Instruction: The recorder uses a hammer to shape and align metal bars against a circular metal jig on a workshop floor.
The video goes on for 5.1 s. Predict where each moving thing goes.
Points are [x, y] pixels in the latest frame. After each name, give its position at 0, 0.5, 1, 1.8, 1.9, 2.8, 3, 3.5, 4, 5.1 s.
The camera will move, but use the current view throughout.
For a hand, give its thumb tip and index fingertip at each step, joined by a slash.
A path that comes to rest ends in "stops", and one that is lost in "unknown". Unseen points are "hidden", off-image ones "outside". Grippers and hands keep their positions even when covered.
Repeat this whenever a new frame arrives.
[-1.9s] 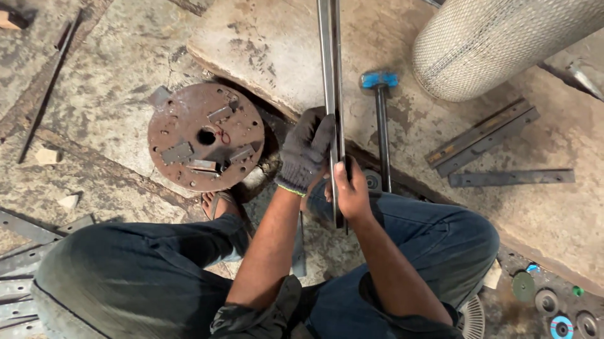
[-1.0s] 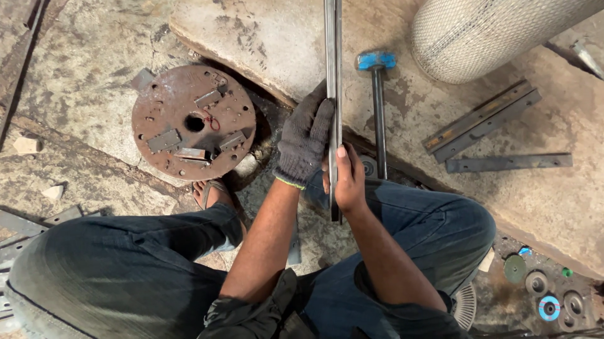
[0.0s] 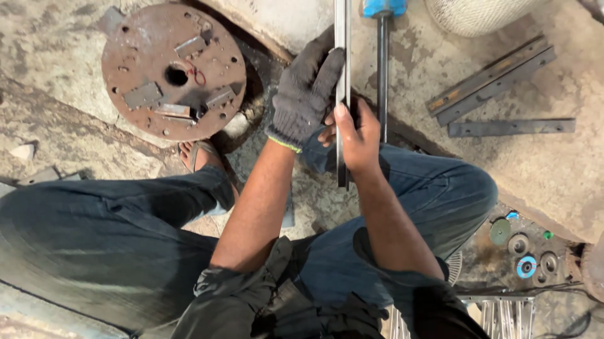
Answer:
flat metal bar with holes: [347, 80] [356, 65] [353, 61] [344, 49] [335, 34] [338, 42] [347, 45] [353, 44] [315, 23] [326, 38]
narrow shiny steel bar: [340, 80] [347, 64] [346, 60] [339, 48] [330, 33] [325, 41] [336, 44] [346, 43] [305, 24] [318, 38]
left hand: [340, 58]/[335, 23] [347, 64]/[343, 33] [342, 59]/[342, 36] [350, 57]/[341, 61] [354, 65]/[337, 66] [339, 63]/[309, 34] [354, 67]/[328, 29] [371, 76]/[340, 27] [333, 57]/[304, 26] [342, 54]/[341, 49]
right hand: [341, 108]/[337, 106] [348, 103]/[338, 106] [360, 98]/[340, 109] [349, 101]/[334, 110] [344, 102]/[336, 100] [326, 121]/[336, 94] [325, 126]/[345, 89] [332, 126]/[356, 86] [321, 127]/[344, 87] [323, 129]/[329, 107]

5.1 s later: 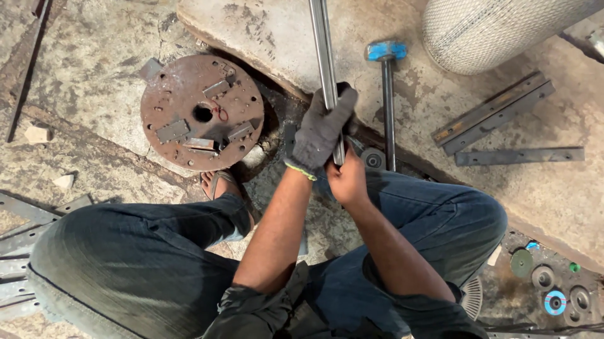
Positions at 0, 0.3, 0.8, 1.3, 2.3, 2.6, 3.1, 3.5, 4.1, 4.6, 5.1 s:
flat metal bar with holes: [331, 80] [304, 79] [235, 92] [260, 77] [317, 68] [321, 61] [256, 62] [253, 51] [284, 57] [319, 83] [312, 91]
narrow shiny steel bar: [325, 80] [299, 81] [229, 95] [255, 80] [310, 69] [313, 62] [246, 59] [247, 54] [277, 67] [303, 79] [295, 93]
left hand: [344, 93]/[345, 88] [335, 88]/[327, 83] [244, 70]/[242, 74] [283, 83]/[277, 78] [281, 85]/[320, 58] [290, 77]/[329, 64] [214, 68]/[272, 58] [222, 68]/[281, 73] [293, 85]/[296, 59] [288, 71]/[325, 52] [284, 70]/[302, 59]
right hand: [331, 158]/[336, 138] [327, 164]/[328, 140] [313, 173]/[321, 151] [313, 171]/[320, 144] [319, 169]/[315, 147] [321, 169]/[317, 150] [313, 168]/[313, 161] [324, 167]/[324, 162] [335, 159]/[349, 146] [327, 161]/[323, 159] [327, 157]/[330, 151]

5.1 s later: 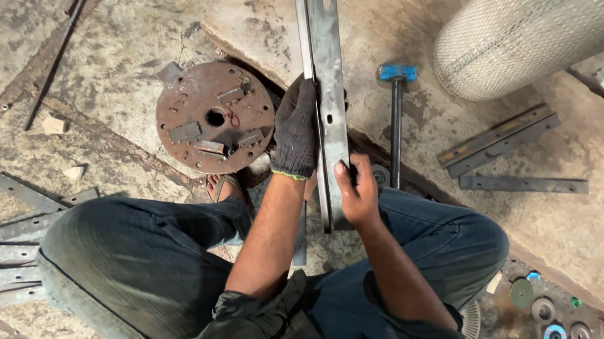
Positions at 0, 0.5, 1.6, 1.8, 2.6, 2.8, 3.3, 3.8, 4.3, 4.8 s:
blue-headed hammer: [396, 119] [396, 119] [396, 119] [396, 119] [396, 119] [396, 119] [396, 119] [396, 119] [399, 92] [318, 66]
flat metal bar with holes: [331, 104] [337, 111] [338, 116] [338, 115] [334, 122] [325, 124] [282, 113] [255, 132] stops
narrow shiny steel bar: [314, 104] [319, 112] [322, 117] [323, 117] [309, 129] [286, 136] [270, 138] [241, 121] stops
left hand: [309, 81]/[325, 73] [318, 85]/[325, 76] [320, 87]/[333, 86] [316, 86]/[335, 92] [308, 104]/[314, 103] [295, 152]/[294, 155] [283, 167]/[284, 171] [277, 172]/[290, 179] [275, 169]/[284, 178] [280, 174]/[287, 179]
right hand: [338, 168]/[341, 163] [338, 166]/[342, 166] [339, 166]/[342, 165] [335, 167]/[340, 165] [330, 171]/[334, 168] [326, 171]/[331, 171] [300, 163]/[307, 160] [317, 126]/[326, 118] [397, 118]/[414, 110] [314, 113]/[316, 122]

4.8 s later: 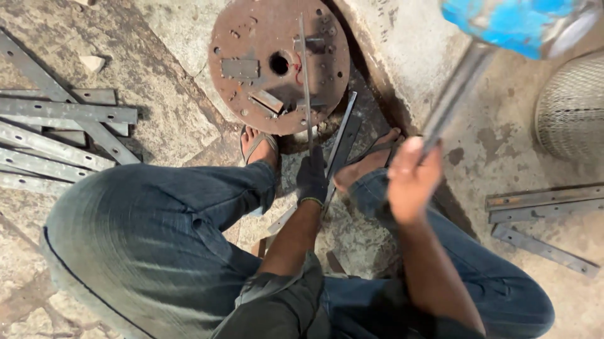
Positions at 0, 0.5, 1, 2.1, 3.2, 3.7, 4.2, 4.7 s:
blue-headed hammer: [460, 85] [325, 125] [337, 89] [377, 115] [336, 70] [376, 91] [388, 147] [471, 141]
flat metal bar with holes: [307, 89] [314, 121] [314, 91] [309, 99] [309, 70] [315, 88] [339, 97] [339, 88]
left hand: [318, 155]/[320, 160] [325, 160]/[317, 167] [323, 160]/[323, 139] [319, 172]/[320, 155] [324, 139]/[319, 121] [326, 159]/[321, 152] [330, 161]/[326, 160] [349, 150]/[324, 149]
right hand: [415, 137]/[409, 144] [328, 170]/[344, 168] [346, 126]/[361, 128] [358, 158]/[361, 164] [338, 105]/[350, 112] [352, 137]/[370, 130] [371, 167]/[377, 172] [447, 158]/[458, 163]

